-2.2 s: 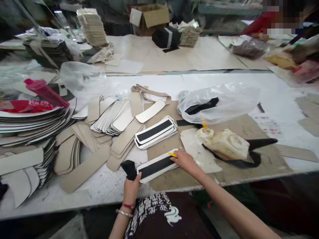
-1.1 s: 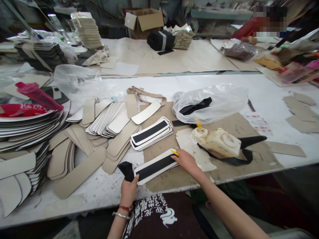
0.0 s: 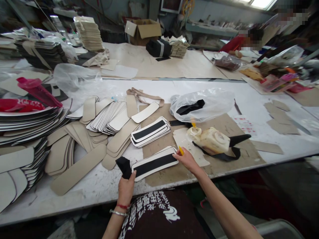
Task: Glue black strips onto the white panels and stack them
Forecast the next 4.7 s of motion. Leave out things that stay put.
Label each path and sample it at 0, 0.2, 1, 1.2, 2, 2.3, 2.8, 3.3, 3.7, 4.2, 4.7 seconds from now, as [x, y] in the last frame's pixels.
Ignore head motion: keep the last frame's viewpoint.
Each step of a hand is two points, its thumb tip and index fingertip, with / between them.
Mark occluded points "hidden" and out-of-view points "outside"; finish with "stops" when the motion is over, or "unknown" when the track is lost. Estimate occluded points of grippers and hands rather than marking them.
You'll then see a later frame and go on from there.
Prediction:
yellow glue brush: [181, 151] [180, 154] [178, 155] [175, 155] [189, 158] [192, 159] [190, 152] [189, 156] [175, 122] [190, 136] [212, 128]
bundle of black strips: [125, 167] [124, 169] [127, 169] [129, 168] [124, 171] [123, 168] [125, 162] [127, 159] [120, 137] [124, 159] [130, 166]
white rounded panel: [155, 164] [155, 166] [155, 166] [154, 165] [158, 165] [159, 164] [161, 158] [161, 158] [150, 133] stops
black fabric strip: [155, 164] [155, 166] [155, 166] [154, 165] [158, 165] [159, 164] [161, 157] [161, 158] [150, 133] stops
left hand: [135, 172]/[132, 171] [136, 172]/[133, 173] [138, 173]/[135, 173] [138, 173]/[135, 174] [136, 173]/[136, 176] [136, 169]/[135, 173] [135, 161]/[137, 167] [138, 160]/[139, 161] [134, 134]/[132, 142] [134, 162]/[130, 164] [141, 171]/[139, 174]
right hand: [175, 155]/[177, 154] [174, 156]/[175, 156] [174, 154]/[174, 156] [173, 154]/[173, 156] [182, 150]/[180, 154] [185, 150]/[185, 156] [181, 148]/[182, 153] [182, 145]/[183, 151] [168, 121]/[172, 127] [190, 127]/[182, 132] [210, 125]/[210, 127]

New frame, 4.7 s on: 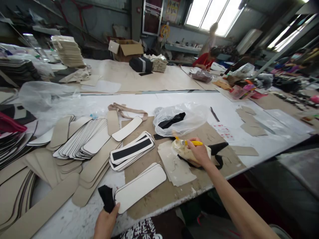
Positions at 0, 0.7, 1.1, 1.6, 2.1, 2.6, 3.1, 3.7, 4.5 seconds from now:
yellow glue brush: [191, 143] [184, 141] [189, 146] [143, 189] [147, 183] [163, 173] [147, 193] [118, 197] [134, 195]
bundle of black strips: [107, 198] [104, 202] [104, 198] [105, 195] [105, 196] [105, 196] [106, 195] [94, 206] [107, 206]
left hand: [120, 203]/[119, 207] [118, 203]/[117, 208] [117, 201]/[116, 208] [114, 202]/[113, 207] [113, 203]/[113, 207] [114, 202]/[114, 207] [114, 202]/[114, 206] [107, 212]/[112, 222] [122, 209]/[129, 208]
right hand: [188, 140]/[190, 141] [182, 140]/[181, 142] [189, 143]/[188, 144] [141, 187]/[142, 186] [145, 182]/[146, 182] [160, 173]/[160, 173] [146, 191]/[143, 191] [104, 210]/[110, 207] [123, 195]/[125, 199]

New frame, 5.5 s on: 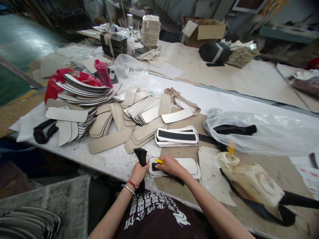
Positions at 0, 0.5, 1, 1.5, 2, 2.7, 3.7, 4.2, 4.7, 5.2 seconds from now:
yellow glue brush: [159, 161] [155, 160] [188, 164] [191, 159] [190, 159] [195, 161] [202, 162] [203, 164] [205, 170] [209, 177]
bundle of black strips: [141, 157] [140, 157] [143, 155] [144, 154] [145, 154] [145, 154] [146, 155] [142, 155] [136, 156] [134, 157]
white rounded panel: [177, 167] [177, 167] [170, 165] [171, 164] [172, 163] [171, 163] [172, 164] [172, 164] [169, 167] [169, 171]
black fabric strip: [167, 171] [164, 172] [169, 169] [168, 165] [168, 165] [168, 165] [170, 165] [171, 165] [168, 167] [169, 171]
right hand: [157, 167]/[160, 166] [155, 164]/[157, 163] [185, 166]/[187, 167] [189, 160]/[192, 162] [189, 161]/[192, 161] [191, 161]/[194, 162] [198, 159]/[194, 159] [198, 161]/[198, 163] [196, 167]/[201, 175] [200, 173]/[202, 179]

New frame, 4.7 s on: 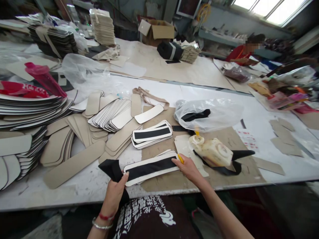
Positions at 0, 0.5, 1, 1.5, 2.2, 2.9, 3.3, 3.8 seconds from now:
yellow glue brush: [181, 159] [185, 164] [188, 178] [186, 173] [181, 156] [185, 141] [164, 162] [174, 164]
bundle of black strips: [113, 171] [111, 173] [108, 177] [112, 170] [121, 153] [118, 154] [130, 165] [127, 166]
white rounded panel: [151, 168] [152, 171] [154, 173] [150, 168] [152, 154] [153, 131] stops
black fabric strip: [151, 168] [152, 171] [154, 173] [150, 168] [152, 153] [153, 131] stops
left hand: [129, 173]/[130, 170] [127, 177]/[128, 172] [123, 179]/[126, 173] [129, 173]/[125, 181] [131, 154]/[133, 157] [132, 158]/[129, 162] [138, 173]/[136, 176] [136, 174]/[135, 181]
right hand: [174, 159]/[179, 164] [177, 164]/[180, 168] [180, 166]/[181, 170] [183, 158]/[181, 167] [176, 144]/[178, 148] [181, 132]/[177, 137] [167, 155]/[163, 159] [171, 162]/[171, 162]

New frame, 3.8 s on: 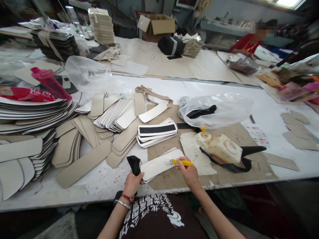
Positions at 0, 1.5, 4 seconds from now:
yellow glue brush: [180, 163] [161, 174] hidden
bundle of black strips: [134, 165] [133, 170] outside
left hand: [143, 173]/[142, 179] [142, 177]/[144, 182] outside
right hand: [178, 160]/[178, 160] [161, 170]/[160, 170] unknown

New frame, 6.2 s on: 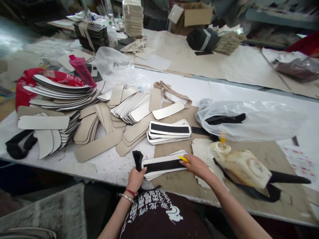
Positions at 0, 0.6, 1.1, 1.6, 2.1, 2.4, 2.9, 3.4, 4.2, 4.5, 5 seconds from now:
yellow glue brush: [184, 159] [183, 156] [183, 156] [183, 156] [182, 156] [183, 155] [182, 155] [189, 157] [191, 155] [199, 156] [193, 161]
left hand: [146, 168]/[145, 172] [147, 167]/[145, 171] [147, 165]/[145, 168] [148, 165]/[143, 162] unknown
right hand: [181, 162]/[183, 163] [181, 159]/[184, 159] [181, 159]/[184, 159] [181, 158]/[184, 159] [180, 158]/[183, 159] [181, 159]/[183, 159] [181, 158]/[183, 159] [184, 159]/[187, 161] [186, 157]/[190, 160] [195, 155]/[196, 160] [190, 162]/[191, 158]

